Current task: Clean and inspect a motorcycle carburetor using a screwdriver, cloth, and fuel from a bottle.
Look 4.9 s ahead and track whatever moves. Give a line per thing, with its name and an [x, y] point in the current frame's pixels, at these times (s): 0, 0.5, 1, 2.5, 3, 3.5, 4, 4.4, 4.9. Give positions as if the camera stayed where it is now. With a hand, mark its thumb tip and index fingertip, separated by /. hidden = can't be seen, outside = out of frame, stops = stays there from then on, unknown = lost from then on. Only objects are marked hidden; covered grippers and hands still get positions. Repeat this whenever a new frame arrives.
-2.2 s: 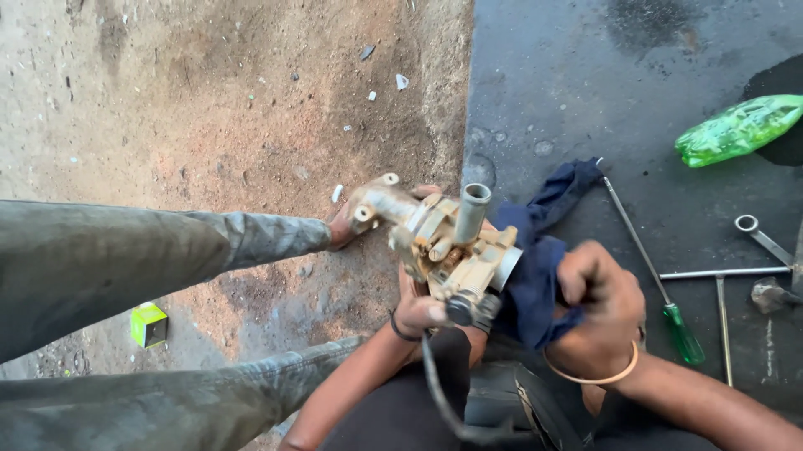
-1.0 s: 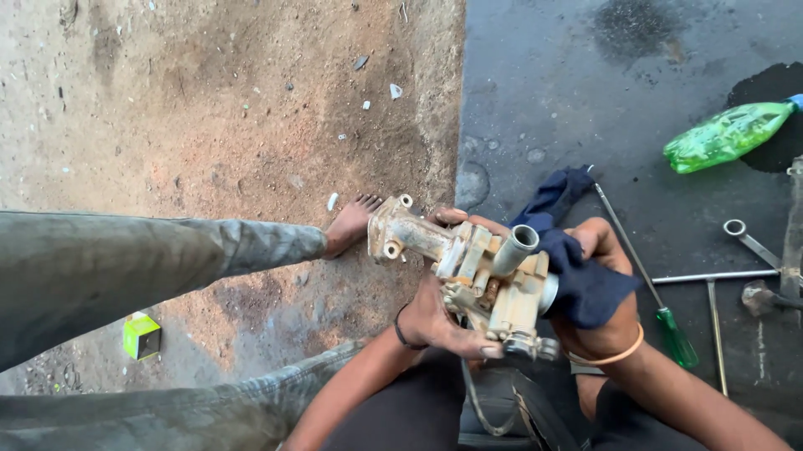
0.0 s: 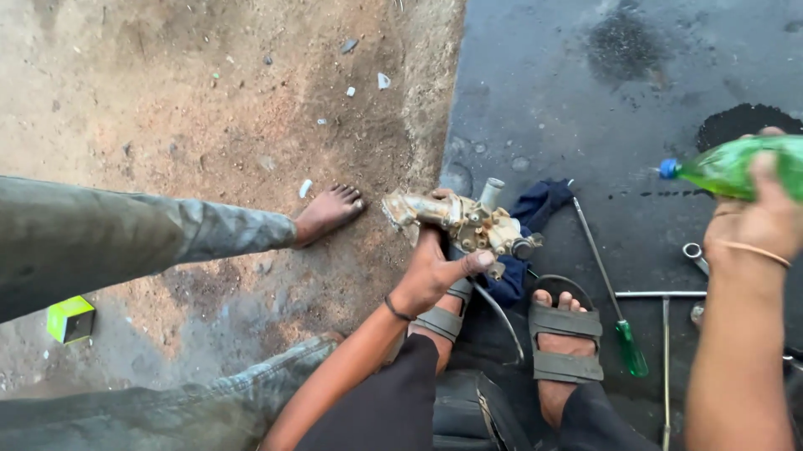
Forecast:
metal carburetor with hose: [470, 223] [476, 199] [476, 193] [487, 203] [472, 201] [472, 185] [464, 175] [473, 172] [473, 181]
green plastic bottle with blue cap: [747, 169] [680, 219] [678, 288] [684, 237] [664, 234] [621, 258] [565, 236] [441, 221] [445, 204]
left hand: [487, 259]/[464, 199] [493, 237]/[467, 175] [492, 228]/[460, 162] [496, 252]/[493, 173] [443, 176]/[473, 178] [460, 178]/[458, 166] [473, 204]/[451, 164] [491, 203]/[465, 169] [480, 175]/[476, 164]
right hand: [737, 168]/[766, 139] [659, 214]/[712, 187] [645, 265]/[730, 232] [692, 255]/[705, 224] [678, 229]/[695, 211] [663, 254]/[700, 209] [627, 207]/[666, 183] [612, 224]/[623, 166] [604, 186]/[630, 158]

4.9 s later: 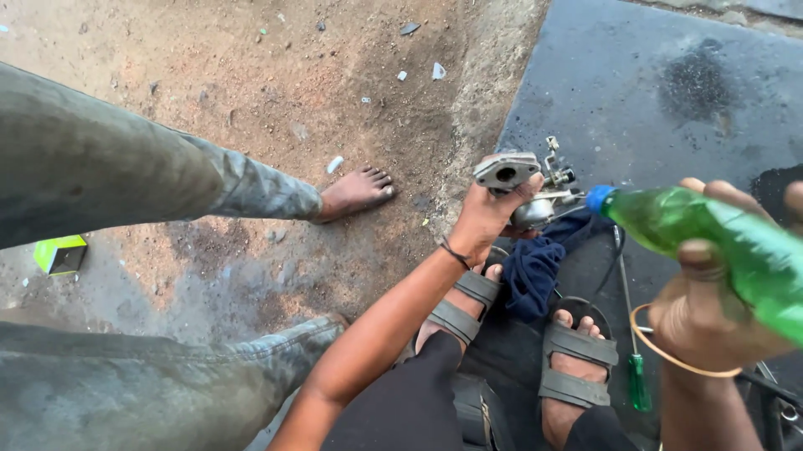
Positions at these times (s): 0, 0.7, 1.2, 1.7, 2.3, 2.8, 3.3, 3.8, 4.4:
metal carburetor with hose: [524, 185] [499, 183] [503, 177] [499, 168] [518, 183] [512, 175] [514, 172] [517, 167] [500, 167]
green plastic bottle with blue cap: [715, 244] [699, 228] [696, 265] [695, 290] [669, 280] [678, 291] [681, 295] [696, 287] [711, 247]
left hand: [536, 182]/[529, 168] [511, 172]/[506, 161] [509, 171]/[505, 160] [517, 189]/[483, 152] [537, 194]/[498, 150] [528, 181]/[509, 146] [544, 203]/[503, 136] [527, 186]/[507, 148] [494, 167]/[487, 157]
right hand: [708, 227]/[748, 205] [718, 228]/[690, 205] [670, 248]/[715, 229] [659, 261]/[700, 253] [634, 248]/[689, 231] [630, 265]/[692, 245] [635, 267]/[697, 250] [651, 263]/[704, 253] [714, 247]/[730, 216]

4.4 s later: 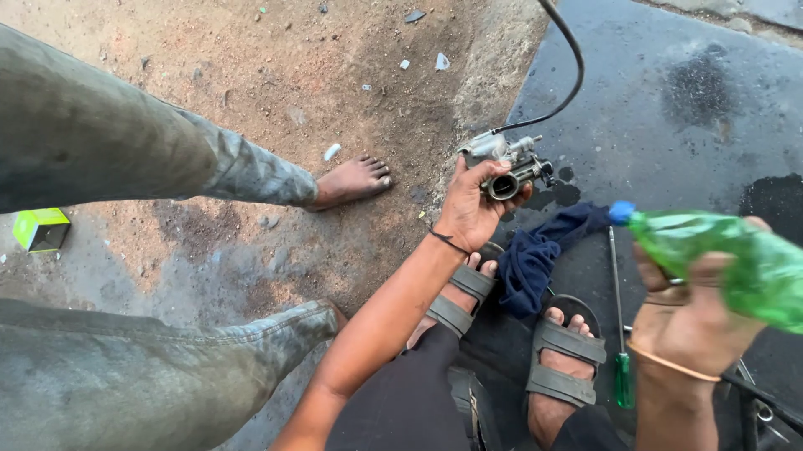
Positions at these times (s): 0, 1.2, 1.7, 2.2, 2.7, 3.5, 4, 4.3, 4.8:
metal carburetor with hose: [504, 164] [521, 141] [533, 97] [537, 167] [549, 178] [553, 165] [555, 153] [565, 150] [509, 128]
green plastic bottle with blue cap: [721, 257] [672, 319] [730, 342] [761, 321] [688, 343] [735, 331] [744, 312] [761, 301] [741, 221]
left hand: [499, 164]/[492, 154] [528, 180]/[516, 121] [524, 135]/[513, 72] [541, 170]/[533, 130] [553, 182]/[550, 138] [558, 172]/[557, 124] [565, 164]/[564, 113] [573, 159]/[577, 104] [507, 107]/[498, 101]
right hand: [726, 257]/[742, 226] [645, 285]/[684, 254] [701, 299]/[762, 275] [721, 299]/[780, 275] [680, 370]/[712, 318] [713, 324]/[771, 261] [711, 304]/[779, 290] [742, 279]/[771, 237] [773, 213]/[747, 197]

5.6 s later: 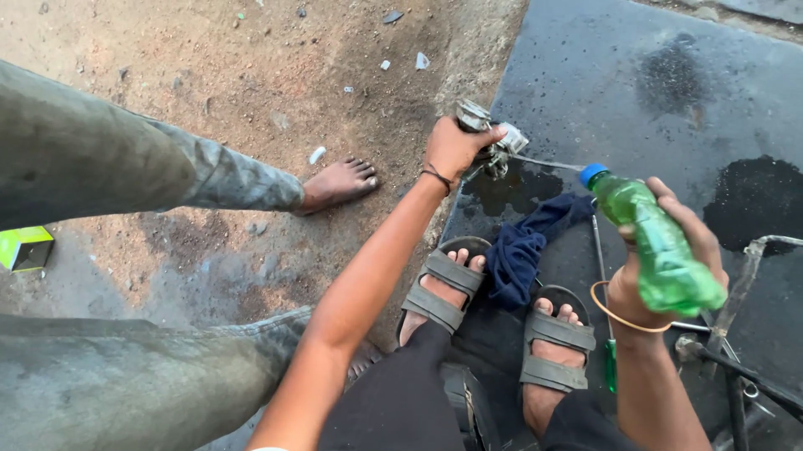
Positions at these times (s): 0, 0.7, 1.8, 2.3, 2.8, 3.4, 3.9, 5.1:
metal carburetor with hose: [494, 138] [506, 150] [521, 155] [530, 156] [510, 147] [511, 135] [504, 133] [554, 213]
green plastic bottle with blue cap: [655, 241] [639, 260] [693, 292] [694, 301] [712, 314] [658, 338] [728, 251] [637, 197]
left hand: [504, 134]/[482, 137] [500, 141]/[498, 141] [515, 123]/[507, 132] [526, 125]/[519, 129] [507, 110]/[502, 110] [492, 97]/[493, 111] [472, 96]/[480, 110] [533, 208]/[534, 203]
right hand: [626, 213]/[664, 206] [615, 230]/[638, 202] [657, 266]/[691, 229] [742, 258]/[709, 221] [734, 267]/[701, 231] [663, 330]/[700, 297] [723, 244]/[751, 222] [648, 191]/[618, 182]

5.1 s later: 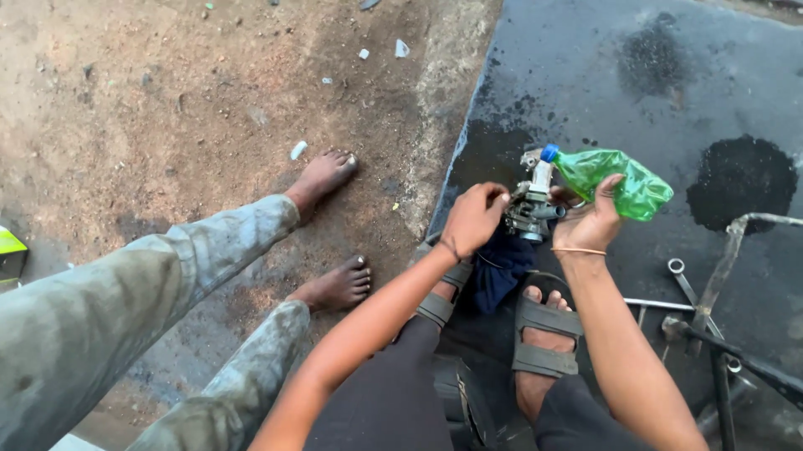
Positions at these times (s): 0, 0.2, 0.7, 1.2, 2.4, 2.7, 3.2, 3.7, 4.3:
metal carburetor with hose: [531, 200] [533, 196] [522, 193] [524, 191] [533, 164] [533, 132] [532, 137] [527, 172] [534, 184]
green plastic bottle with blue cap: [611, 180] [613, 185] [641, 275] [633, 280] [651, 281] [660, 270] [623, 262] [626, 192] [649, 267]
left hand: [511, 196]/[511, 191] [522, 227]/[518, 203] [515, 237]/[510, 217] [512, 251]/[512, 226] [536, 191]/[542, 209] [533, 148]/[543, 168] [533, 155]/[541, 175] [529, 206]/[530, 222] [494, 232]/[484, 200]
right hand: [621, 174]/[592, 166] [626, 181]/[595, 172] [649, 270]/[621, 255] [617, 269]/[631, 253] [635, 265]/[668, 252] [639, 273]/[681, 235] [607, 227]/[632, 220] [637, 192]/[608, 171] [653, 265]/[641, 239]

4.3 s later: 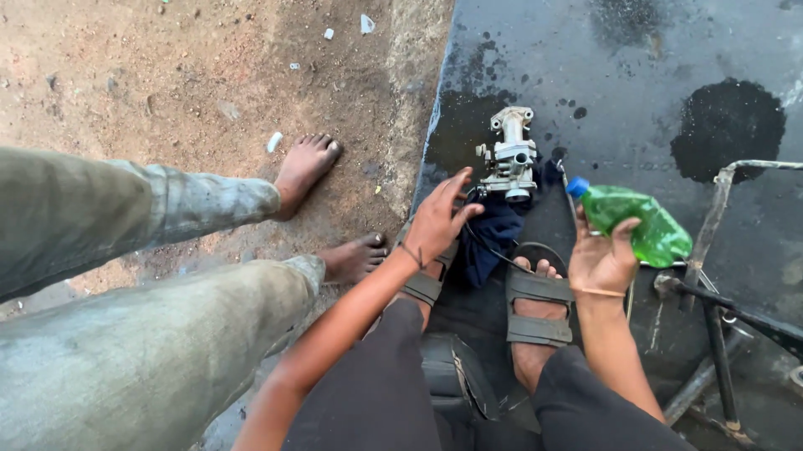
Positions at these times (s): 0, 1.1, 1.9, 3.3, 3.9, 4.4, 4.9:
metal carburetor with hose: [512, 157] [512, 157] [514, 153] [511, 161] [517, 157] [529, 132] [531, 125]
green plastic bottle with blue cap: [631, 223] [606, 251] [602, 248] [575, 273] [637, 286] [662, 268] [659, 268]
left hand: [479, 207]/[466, 175] [492, 182]/[476, 183] [501, 200]/[481, 173] [501, 209]/[491, 186] [508, 176]/[504, 171] [502, 124]/[506, 143] [498, 119]/[509, 134]
right hand: [634, 220]/[622, 197] [604, 248]/[589, 236] [594, 248]/[601, 238] [563, 257]/[586, 237] [637, 266]/[652, 250] [655, 259]/[681, 234] [645, 241]/[672, 230]

